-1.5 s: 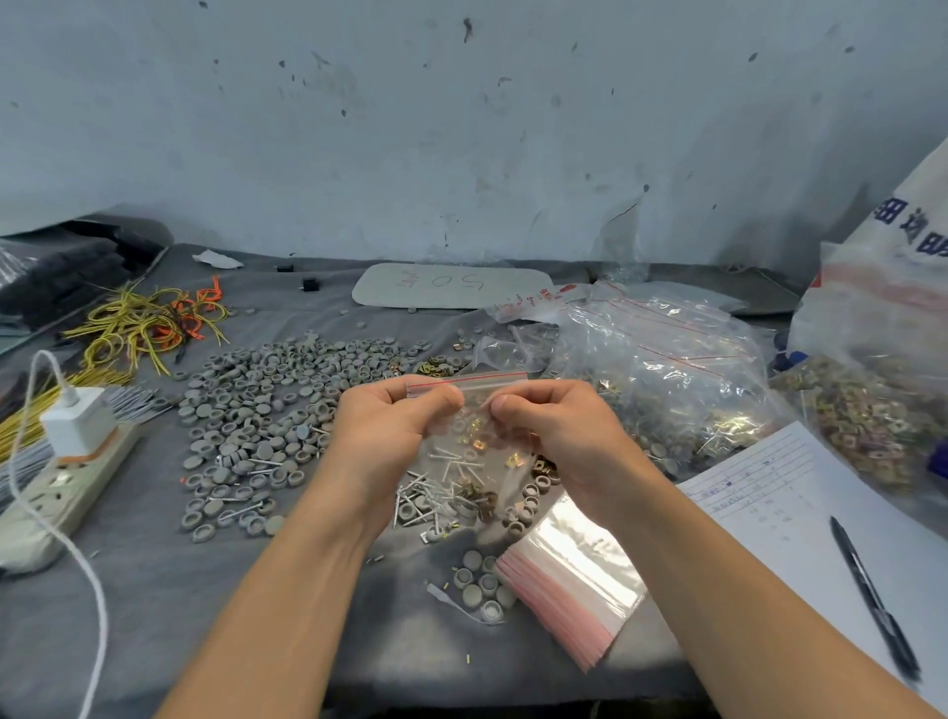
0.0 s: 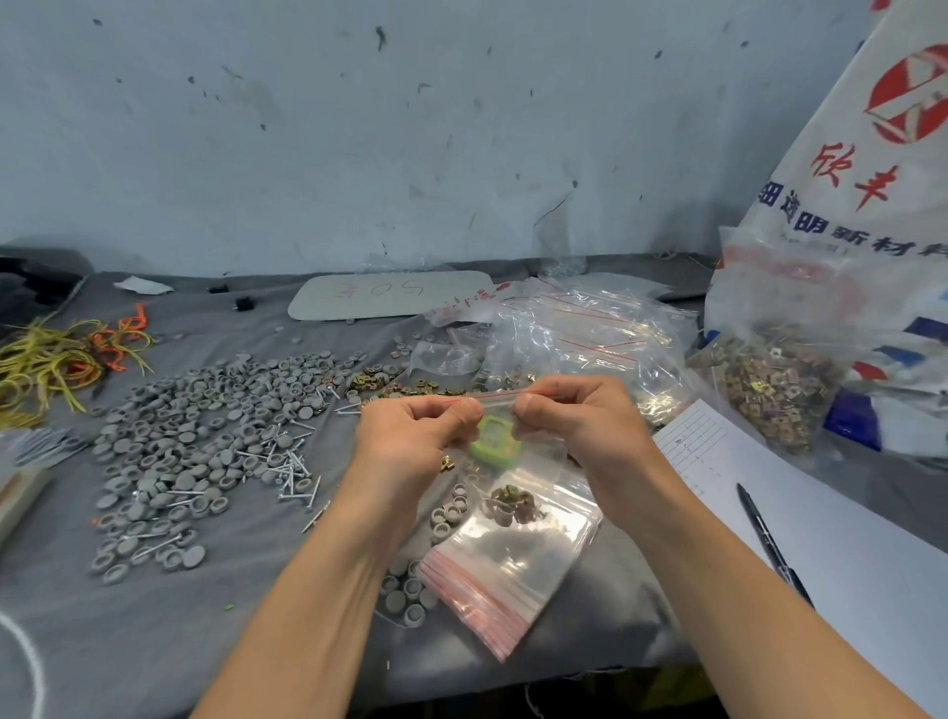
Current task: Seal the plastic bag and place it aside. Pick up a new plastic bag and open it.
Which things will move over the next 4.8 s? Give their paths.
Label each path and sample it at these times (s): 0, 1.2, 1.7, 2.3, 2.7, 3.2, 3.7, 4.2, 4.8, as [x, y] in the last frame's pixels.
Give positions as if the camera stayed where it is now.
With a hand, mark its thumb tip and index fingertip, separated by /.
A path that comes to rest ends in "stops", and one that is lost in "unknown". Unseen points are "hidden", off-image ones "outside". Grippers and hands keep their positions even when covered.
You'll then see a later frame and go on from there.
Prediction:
small zip bag with brass hardware: [507, 467] [545, 419] [533, 413] [542, 428] stops
small clear zip bag: hidden hidden [532, 544] [466, 437] [409, 391] [332, 411] [297, 413] [268, 460] [308, 433]
left hand: [476, 406]/[474, 413] [523, 567]/[511, 544] [524, 573]/[513, 561] [430, 418]/[447, 438] [368, 414]/[374, 398] [315, 429]/[310, 416] [325, 459]/[310, 459] [300, 425]/[328, 439] [284, 426]/[263, 432]
right hand: [513, 405]/[508, 409] [579, 417]/[597, 429] [562, 443]/[540, 407] [511, 457]/[514, 471] [476, 427]/[473, 435] [377, 398]/[378, 410] [309, 427]/[305, 450] [293, 407]/[297, 440] [331, 429]/[347, 434]

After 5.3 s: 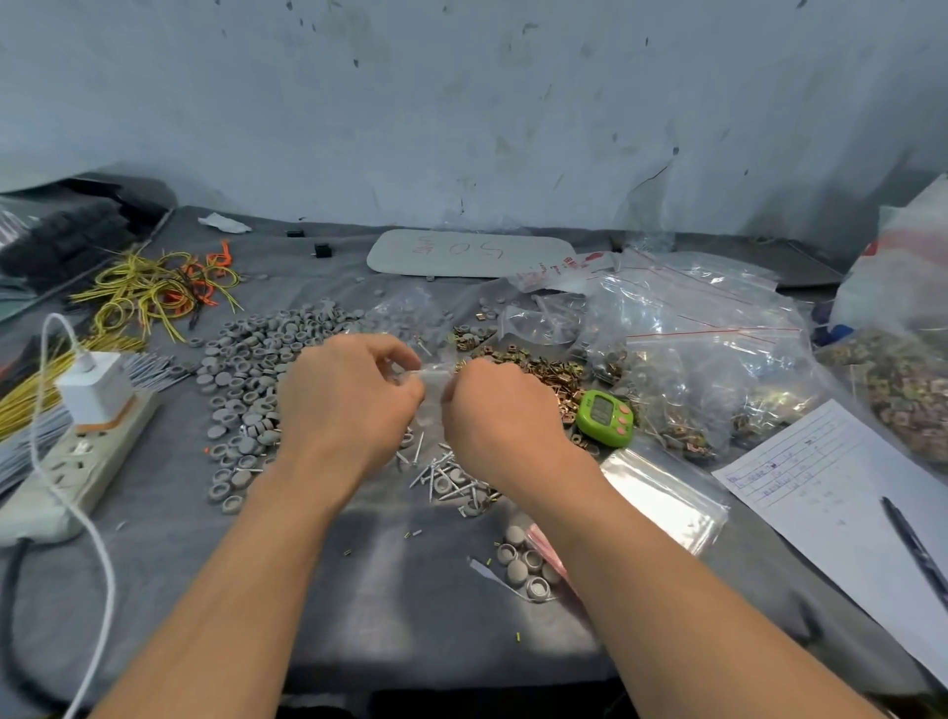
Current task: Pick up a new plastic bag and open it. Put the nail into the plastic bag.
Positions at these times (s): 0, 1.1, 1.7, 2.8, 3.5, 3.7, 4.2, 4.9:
small clear zip bag: [430, 385] [429, 398] [427, 400] [383, 388] [386, 398] [392, 409] [411, 409] [355, 387]
silver nail: hidden hidden hidden hidden [454, 446] [464, 425] [418, 387] hidden
left hand: [413, 376]/[419, 371] [418, 366]/[444, 330] [443, 457]/[452, 306] [374, 398]/[383, 368] [392, 425]/[379, 364] [383, 446]/[389, 368] [420, 451]/[428, 387] [383, 406]/[382, 345]
right hand: [455, 406]/[447, 399] [448, 418]/[421, 375] [422, 362]/[412, 391] [430, 385]/[399, 372] [472, 437]/[488, 454] [480, 424]/[498, 446] [418, 398]/[413, 393] [491, 451]/[463, 459]

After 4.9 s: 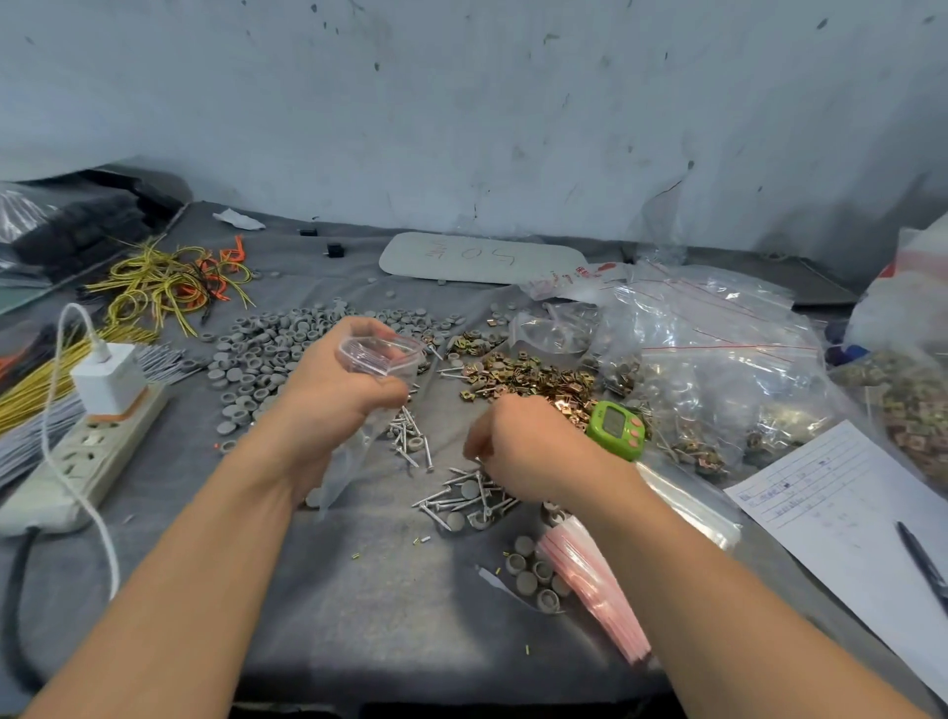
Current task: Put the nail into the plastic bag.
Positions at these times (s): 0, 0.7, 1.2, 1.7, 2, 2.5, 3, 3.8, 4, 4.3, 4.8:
small clear zip bag: [370, 388] [417, 398] [414, 408] [360, 374] [380, 384] [425, 412] [371, 383] [411, 416] [404, 402] [382, 387] [403, 402]
silver nail: hidden [452, 373] [419, 374] hidden hidden hidden hidden hidden hidden hidden hidden
silver nail: hidden hidden hidden hidden [468, 400] [420, 390] hidden hidden hidden hidden hidden
left hand: [397, 409]/[398, 348] [433, 420]/[429, 365] [425, 442]/[433, 379] [384, 399]/[362, 343] [393, 407]/[382, 353] [434, 455]/[452, 391] [395, 415]/[386, 340] [408, 454]/[440, 376] [404, 440]/[413, 349] [379, 427]/[383, 330] [393, 435]/[410, 341]
right hand: [503, 458]/[473, 466] [471, 383]/[463, 391] [446, 374]/[423, 370] [481, 469]/[480, 472] [468, 405]/[470, 415] [419, 396]/[418, 397] [481, 441]/[475, 441] [407, 395]/[405, 417] [445, 372]/[443, 389] [474, 470]/[501, 465] [493, 411]/[481, 416]

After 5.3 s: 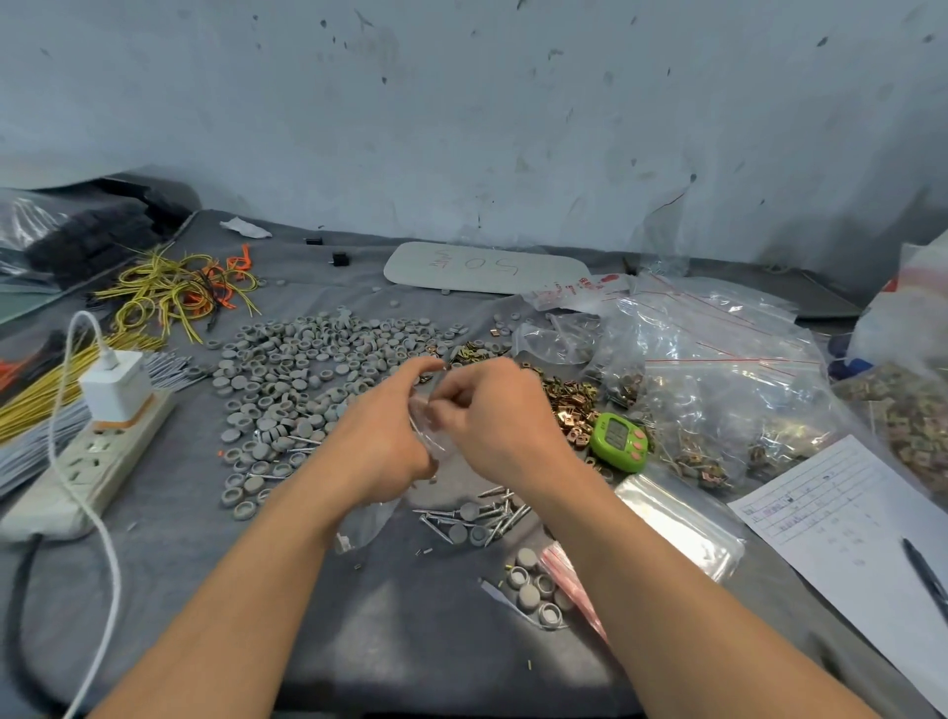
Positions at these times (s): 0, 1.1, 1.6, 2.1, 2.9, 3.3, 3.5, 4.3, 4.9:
small clear zip bag: [424, 428] [419, 419] [312, 387] [330, 388] [248, 372] [253, 370] [274, 381] [280, 376] [335, 396]
left hand: [428, 464]/[448, 363] [428, 455]/[434, 348] [343, 387]/[283, 305] [350, 407]/[317, 326] [288, 373]/[222, 309] [285, 388]/[229, 307] [304, 402]/[259, 316] [318, 405]/[278, 324] [351, 425]/[339, 337]
right hand: [436, 403]/[429, 420] [431, 396]/[425, 403] [419, 401]/[401, 405] [422, 414]/[409, 418] [393, 415]/[366, 399] [381, 433]/[356, 432] [380, 406]/[358, 408] [388, 442]/[379, 435] [373, 342]/[362, 366]

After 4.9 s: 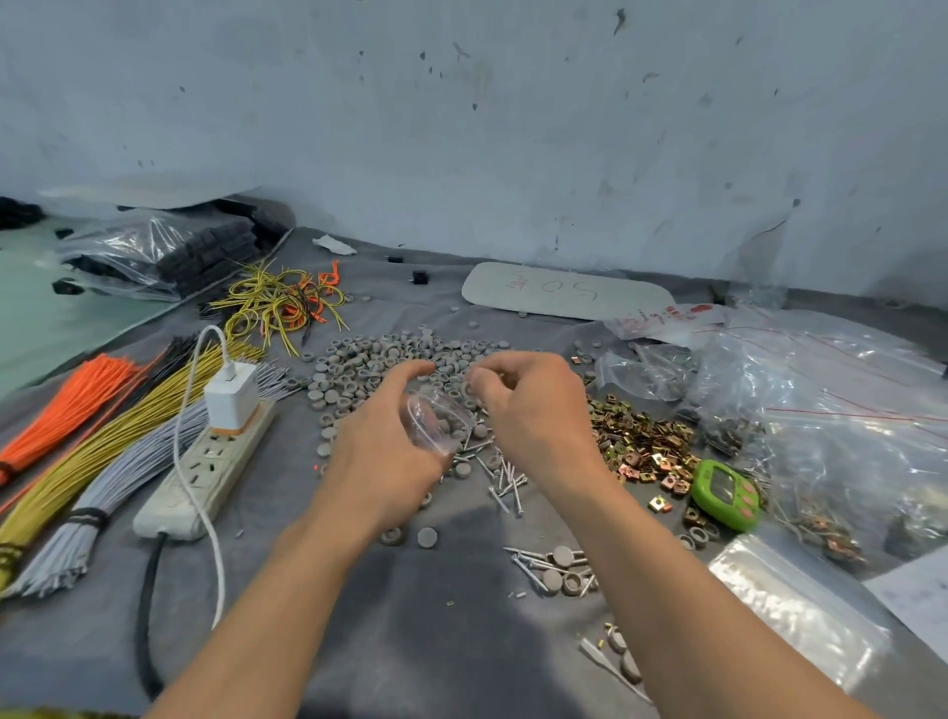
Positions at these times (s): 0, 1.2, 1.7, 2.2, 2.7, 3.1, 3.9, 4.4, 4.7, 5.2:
small clear zip bag: [436, 422] [446, 433] [400, 399] [366, 388] [425, 425] [374, 390] [384, 400] [423, 422] [430, 405] [522, 419]
left hand: [448, 454]/[442, 364] [454, 459]/[451, 372] [430, 430]/[403, 351] [398, 407]/[361, 334] [450, 454]/[460, 408] [408, 420]/[403, 380] [411, 427]/[408, 381] [450, 444]/[448, 403] [451, 430]/[443, 391] [538, 426]/[522, 394]
right hand: [476, 371]/[466, 396] [469, 404]/[462, 406] [481, 404]/[460, 416] [449, 497]/[422, 490] [435, 412]/[424, 407] [455, 429]/[437, 438] [438, 499]/[426, 499] [436, 411]/[429, 413] [538, 373]/[516, 373] [615, 462]/[599, 422]

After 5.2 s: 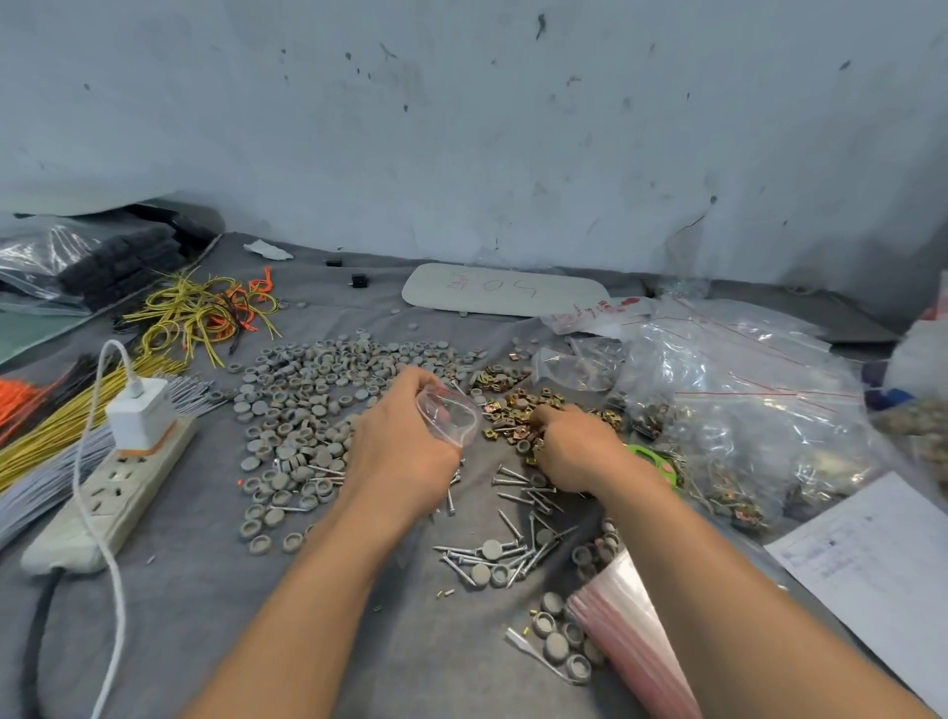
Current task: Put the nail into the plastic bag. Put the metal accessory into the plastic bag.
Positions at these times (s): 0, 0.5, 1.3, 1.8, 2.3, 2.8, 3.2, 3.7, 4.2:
small clear zip bag: [447, 418] [441, 430] [454, 437] [461, 441] [465, 441] [465, 439] [465, 439] [471, 441] [475, 442]
small bunch of brass metal fittings: hidden [527, 440] [537, 418] [533, 404] [521, 435] [518, 435] [515, 439] [510, 435] [501, 440]
left hand: [464, 424]/[445, 393] [459, 443]/[443, 409] [467, 447]/[458, 406] [465, 462]/[465, 415] [474, 457]/[466, 414] [465, 459]/[464, 414] [468, 462]/[468, 406] [469, 474]/[472, 395] [485, 477]/[492, 402]
right hand: [547, 454]/[533, 416] [541, 444]/[522, 439] [543, 427]/[535, 415] [531, 402]/[519, 408] [527, 446]/[500, 430] [530, 461]/[508, 428] [529, 461]/[507, 436] [518, 444]/[507, 431] [508, 445]/[501, 436]

